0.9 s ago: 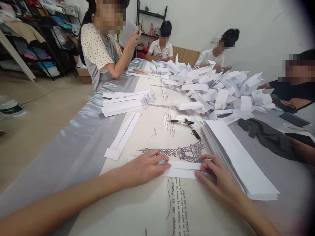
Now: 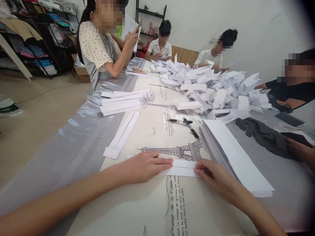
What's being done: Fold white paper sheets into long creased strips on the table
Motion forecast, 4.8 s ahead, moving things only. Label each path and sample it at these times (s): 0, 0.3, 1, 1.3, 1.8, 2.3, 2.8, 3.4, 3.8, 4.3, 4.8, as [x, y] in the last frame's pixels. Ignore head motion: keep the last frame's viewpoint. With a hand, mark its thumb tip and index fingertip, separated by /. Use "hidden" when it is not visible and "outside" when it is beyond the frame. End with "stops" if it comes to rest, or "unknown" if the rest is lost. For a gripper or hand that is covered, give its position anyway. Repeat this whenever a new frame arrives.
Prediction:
long creased white paper strip: [167, 167] [167, 167] [167, 166] [167, 167] [166, 166] [164, 166] [154, 161] stops
left hand: [160, 166]/[172, 166] [158, 165]/[172, 166] [159, 170]/[172, 171] [163, 171]/[172, 171] [162, 171]/[174, 171] [161, 172]/[172, 171] [151, 169]/[165, 165] [164, 167]/[170, 166] [159, 163]/[172, 167] [164, 169]/[172, 167] [164, 169]/[173, 168]
right hand: [198, 169]/[200, 175] [198, 168]/[201, 175] [198, 167]/[200, 174] [200, 170]/[199, 165] [187, 199]/[179, 178] [199, 176]/[191, 167] [183, 167]/[179, 165] [188, 163]/[190, 169] [187, 163]/[190, 168] [187, 163]/[190, 168] [185, 177]/[175, 172]

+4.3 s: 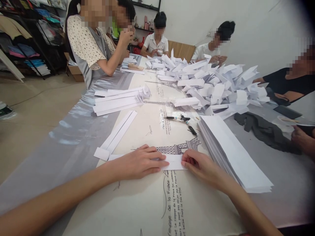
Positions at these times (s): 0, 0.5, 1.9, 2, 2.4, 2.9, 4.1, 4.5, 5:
long creased white paper strip: [149, 162] [149, 161] [149, 162] [149, 162] [149, 162] [149, 161] [160, 159] stops
left hand: [161, 169]/[169, 166] [161, 169]/[170, 168] [159, 167]/[170, 168] [158, 167]/[170, 168] [156, 165]/[170, 171] [153, 167]/[166, 167] [134, 161]/[141, 158] [134, 158]/[138, 163] [139, 163]/[139, 159]
right hand: [185, 161]/[187, 166] [182, 176]/[172, 171] [177, 184]/[168, 174] [182, 184]/[172, 173] [192, 182]/[182, 172] [176, 182]/[167, 162] [163, 172]/[149, 164] stops

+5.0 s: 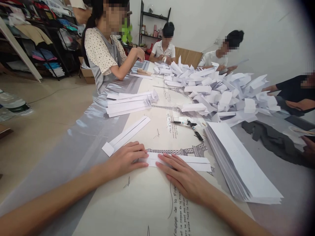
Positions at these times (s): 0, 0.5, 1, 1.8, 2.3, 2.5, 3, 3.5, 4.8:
long creased white paper strip: [169, 161] [169, 162] [169, 162] [169, 162] [169, 162] [169, 162] [169, 162] [168, 161] [178, 165]
white paper strip with folded end: [127, 136] [127, 136] [127, 136] [127, 136] [127, 136] [127, 136] [127, 136] [127, 136] [141, 140]
left hand: [148, 163]/[147, 160] [151, 161]/[145, 161] [143, 164]/[150, 159] [133, 172]/[141, 171] [142, 178]/[149, 167] [138, 174]/[144, 167] [139, 174]/[146, 168] [135, 173]/[140, 170] [139, 147]/[136, 132]
right hand: [170, 175]/[156, 165] [169, 176]/[155, 169] [165, 180]/[152, 169] [164, 180]/[153, 168] [163, 181]/[154, 170] [164, 182]/[154, 169] [163, 181]/[152, 169] [176, 174]/[168, 174] [152, 185]/[153, 177]

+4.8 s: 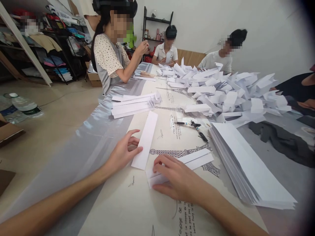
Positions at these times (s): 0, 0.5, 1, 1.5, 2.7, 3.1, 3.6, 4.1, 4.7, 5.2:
long creased white paper strip: [182, 165] [167, 157] [154, 158] [154, 160] [154, 162] stops
left hand: [143, 146]/[140, 132] [144, 152]/[150, 142] [144, 152]/[150, 142] [145, 157]/[159, 149] [157, 157]/[158, 137] [156, 158]/[157, 134] [156, 159]/[157, 133] [156, 160]/[155, 138] [156, 159]/[157, 138] [156, 156]/[158, 138]
right hand: [157, 184]/[157, 176] [149, 195]/[147, 192] [148, 200]/[143, 208] [154, 202]/[152, 209] [159, 145]/[156, 138] [159, 145]/[156, 137] [158, 147]/[156, 135] [160, 145]/[156, 141] [160, 156]/[158, 154] [148, 215]/[153, 198]

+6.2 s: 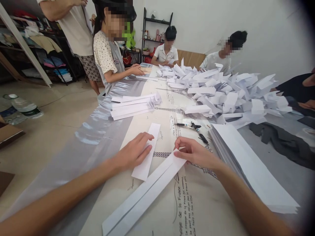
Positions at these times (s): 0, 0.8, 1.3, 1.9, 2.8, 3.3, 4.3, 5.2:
long creased white paper strip: [150, 189] [169, 128] [162, 135] [164, 135] [157, 150] [152, 159] [158, 165] [157, 161]
white paper strip with folded end: [147, 150] [152, 149] [153, 147] [154, 147] [152, 147] [155, 152] hidden hidden
left hand: [150, 146]/[155, 142] [155, 165]/[151, 136] [157, 162]/[149, 133] [158, 162]/[152, 129] [148, 147]/[149, 134] [151, 153]/[156, 143] [158, 165]/[158, 137] [156, 163]/[158, 143]
right hand: [175, 152]/[178, 151] [206, 128]/[203, 123] [174, 145]/[171, 136] [171, 153]/[168, 147] [161, 175]/[165, 188] [162, 151]/[158, 138] [158, 143]/[153, 133] [157, 132]/[157, 128]

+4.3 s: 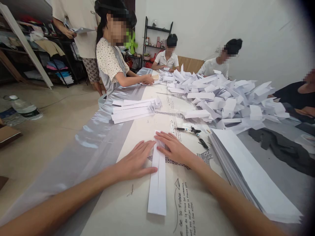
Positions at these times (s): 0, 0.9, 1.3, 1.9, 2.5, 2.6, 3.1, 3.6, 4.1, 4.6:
right hand: [159, 147]/[153, 137] [158, 136]/[157, 132] [158, 136]/[158, 131] [158, 136]/[157, 131] [156, 135]/[158, 132] [156, 135]/[158, 132] [155, 134]/[159, 131] [155, 133]/[160, 132] [161, 130]/[161, 129] [166, 179]/[161, 183]

